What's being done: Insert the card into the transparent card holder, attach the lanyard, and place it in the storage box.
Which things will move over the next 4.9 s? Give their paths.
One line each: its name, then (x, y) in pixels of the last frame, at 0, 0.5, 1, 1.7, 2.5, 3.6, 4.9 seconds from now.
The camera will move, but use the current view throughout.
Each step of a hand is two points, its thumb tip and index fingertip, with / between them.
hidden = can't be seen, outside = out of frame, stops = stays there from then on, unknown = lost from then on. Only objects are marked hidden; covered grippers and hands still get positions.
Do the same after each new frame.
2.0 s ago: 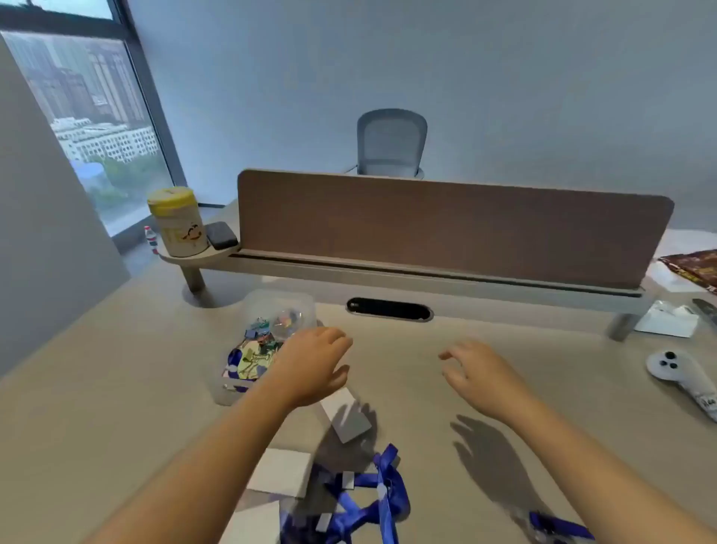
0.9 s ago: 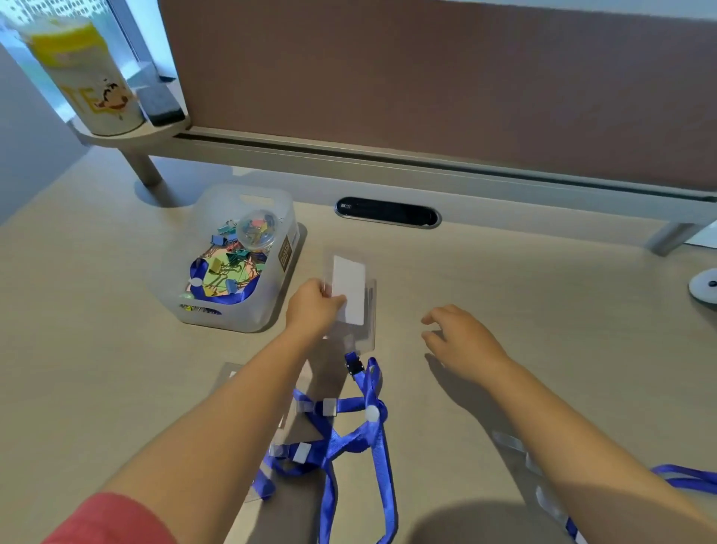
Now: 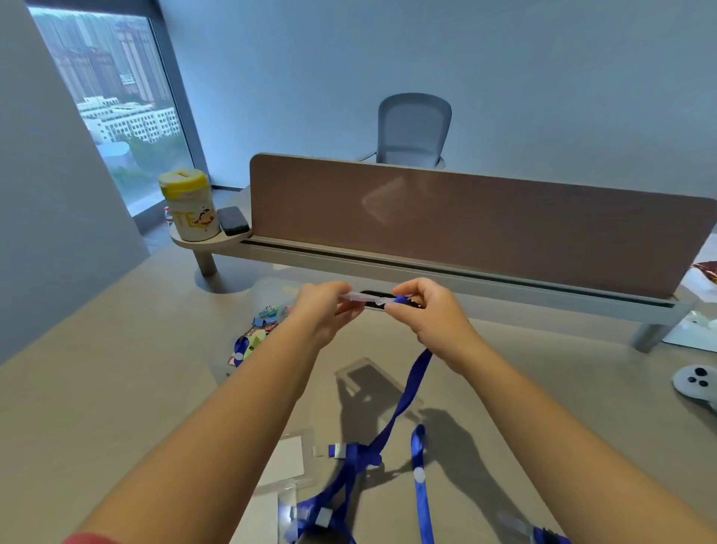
clear card holder with white card: (361, 297) (367, 310) (368, 319) (363, 324) (373, 275) (356, 340) (299, 353)
blue lanyard: (408, 393) (399, 373) (414, 389) (402, 390) (404, 371) (443, 378) (377, 367)
left hand: (351, 290)/(349, 289) (364, 275)/(357, 262) (377, 277)/(362, 264) (368, 267)/(376, 281) (386, 262)/(394, 257) (349, 301)/(353, 301) (288, 318)/(292, 328)
right hand: (387, 301)/(389, 297) (376, 276)/(369, 293) (375, 275)/(365, 289) (374, 272)/(368, 288) (389, 250)/(378, 255) (437, 307)/(430, 300) (383, 331)/(377, 334)

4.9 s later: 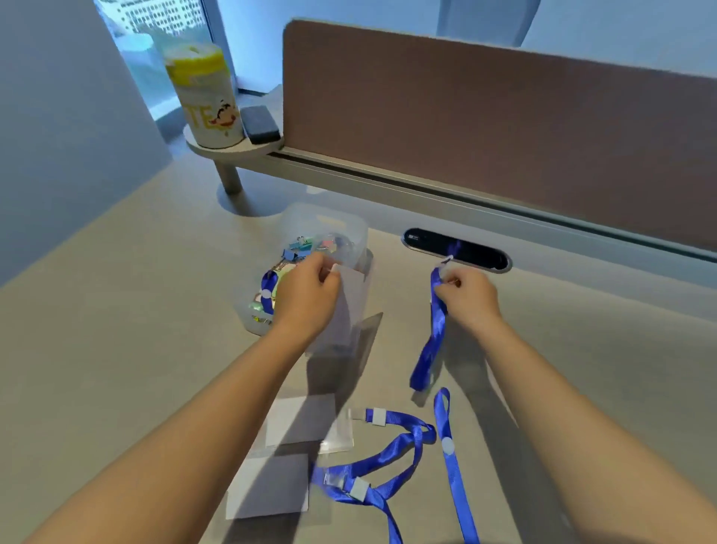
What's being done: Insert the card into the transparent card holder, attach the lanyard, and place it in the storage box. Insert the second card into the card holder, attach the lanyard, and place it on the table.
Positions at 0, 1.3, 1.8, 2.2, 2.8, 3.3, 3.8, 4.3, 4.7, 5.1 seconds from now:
clear card holder with white card: (343, 311) (457, 325) (499, 417) (536, 494) (521, 440) (488, 437) (489, 461) (507, 418) (433, 368) (491, 464)
blue lanyard: (434, 331) (278, 300) stops
left hand: (330, 262)/(333, 275) (446, 335)/(457, 324) (500, 497)/(520, 492) (534, 489)/(548, 460) (522, 404)/(526, 412) (501, 400)/(513, 371) (513, 419)/(517, 395) (490, 417)/(517, 391) (450, 432)/(483, 417) (505, 430)/(508, 386)
right hand: (445, 288)/(436, 290) (528, 374)/(519, 360) (579, 543)/(593, 531) (606, 520)/(594, 509) (636, 427)/(622, 396) (570, 414)/(548, 379) (534, 415)/(517, 389) (521, 434)/(507, 462) (514, 435)/(503, 462) (507, 420)/(497, 453)

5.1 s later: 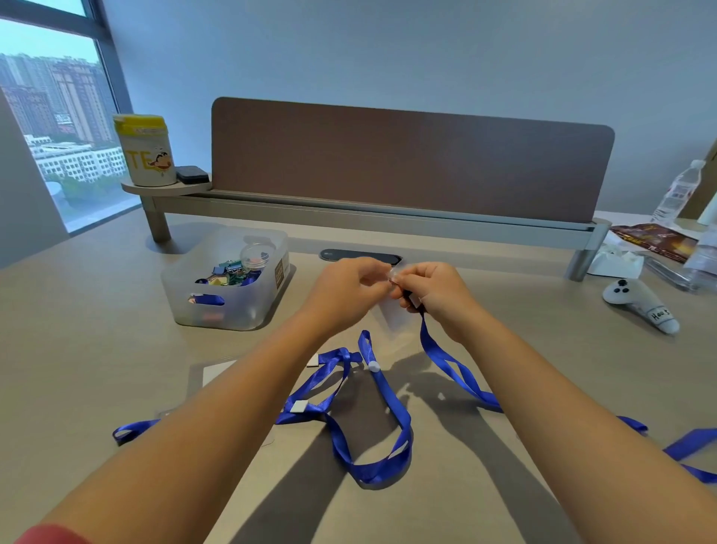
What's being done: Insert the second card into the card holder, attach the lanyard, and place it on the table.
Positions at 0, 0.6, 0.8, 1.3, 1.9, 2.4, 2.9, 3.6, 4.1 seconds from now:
clear card holder with white card: (391, 312) (385, 290) (386, 281) (384, 279) (369, 254) (386, 214) (402, 216) (360, 244) (346, 256)
blue lanyard: (454, 370) (468, 369) (473, 368) (463, 353) (471, 367) (550, 399) (487, 251) (479, 285) (475, 288)
left hand: (390, 274)/(390, 257) (386, 272)/(378, 274) (390, 265)/(381, 268) (383, 255)/(377, 283) (381, 265)/(385, 266) (389, 234)/(395, 230) (403, 251)/(402, 251) (347, 285)/(352, 279) (346, 286)/(340, 289)
right hand: (391, 272)/(387, 285) (391, 274)/(384, 278) (394, 268)/(385, 274) (389, 259)/(387, 271) (410, 277)/(393, 285) (404, 300)/(396, 277) (499, 240)/(493, 239) (430, 289)/(421, 285) (432, 295)/(429, 291)

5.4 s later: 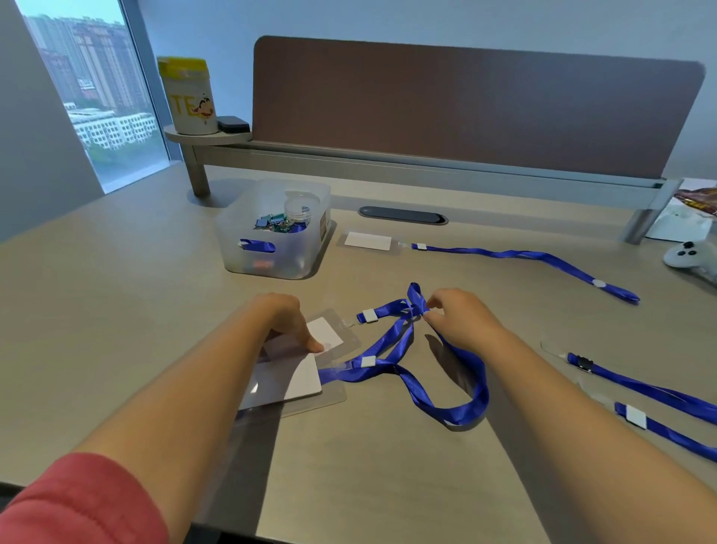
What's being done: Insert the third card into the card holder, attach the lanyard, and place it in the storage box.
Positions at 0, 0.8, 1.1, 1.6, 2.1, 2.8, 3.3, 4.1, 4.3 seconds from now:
clear card holder with white card: (317, 335) (334, 347) (357, 294) (376, 265) (404, 240) (417, 246) (417, 248) (388, 301) (390, 305)
blue lanyard: (387, 337) (387, 337) (400, 323) (405, 335) (410, 337) (413, 342) stops
left hand: (321, 344)/(290, 319) (362, 337)/(325, 319) (364, 269)/(368, 261) (381, 233)/(384, 224) (378, 254)/(376, 248) (391, 262)/(389, 248) (394, 259)/(388, 248) (397, 247)/(389, 255) (394, 223)/(392, 227)
right hand: (429, 308)/(427, 306) (432, 306)/(428, 302) (433, 279)/(432, 257) (411, 250)/(400, 255) (396, 236)/(407, 254) (415, 233)/(410, 233) (415, 234)/(409, 236) (410, 234)/(410, 251) (410, 235)/(406, 247)

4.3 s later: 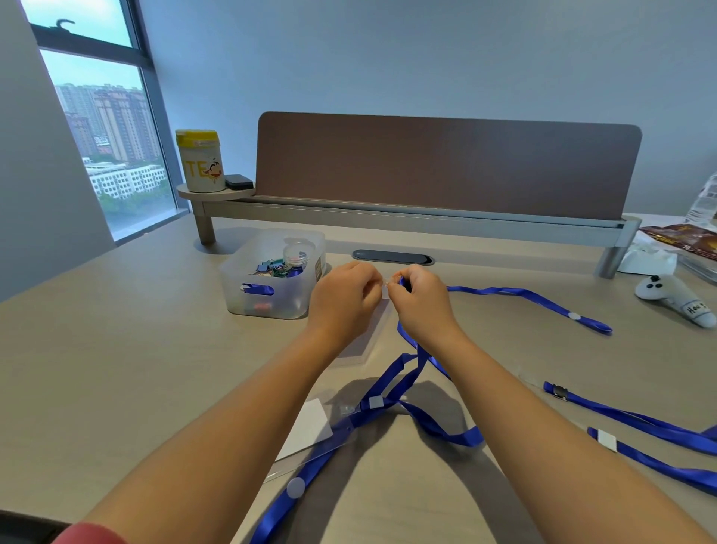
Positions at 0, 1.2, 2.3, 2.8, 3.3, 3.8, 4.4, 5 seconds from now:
clear card holder with white card: (363, 337) (378, 339) (368, 274) (341, 311) (361, 331) (355, 317) (273, 327) (223, 275)
blue lanyard: (398, 372) (401, 373) (400, 377) (404, 392) (399, 400) (404, 357) (374, 275) (294, 234)
left hand: (375, 268)/(374, 271) (385, 264)/(386, 270) (354, 295)/(350, 289) (340, 296)/(336, 291) (360, 320)/(355, 316) (352, 306)/(349, 304) (266, 276)/(267, 280) (208, 238)/(210, 243)
right hand: (389, 278)/(387, 288) (400, 272)/(398, 280) (398, 288)/(397, 296) (421, 310)/(414, 287) (443, 362)/(426, 356) (415, 313)/(422, 322) (379, 247)/(375, 254) (302, 208)/(294, 213)

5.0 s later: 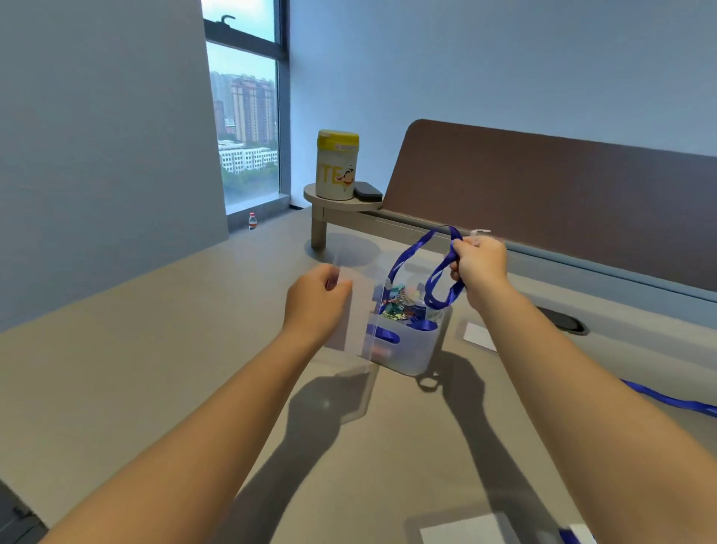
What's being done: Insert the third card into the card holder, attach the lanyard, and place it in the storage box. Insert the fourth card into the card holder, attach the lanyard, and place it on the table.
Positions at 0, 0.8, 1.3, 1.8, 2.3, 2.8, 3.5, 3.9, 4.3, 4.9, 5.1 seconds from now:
clear card holder with white card: (353, 316) (435, 329) outside outside outside outside outside (684, 413) outside outside outside
blue lanyard: (428, 269) (373, 279) stops
left hand: (346, 270)/(345, 273) (431, 311)/(429, 297) outside outside outside outside outside (681, 542)/outside outside outside/(710, 461) outside
right hand: (454, 245)/(449, 253) (508, 329)/(499, 328) outside outside outside outside outside outside outside outside outside

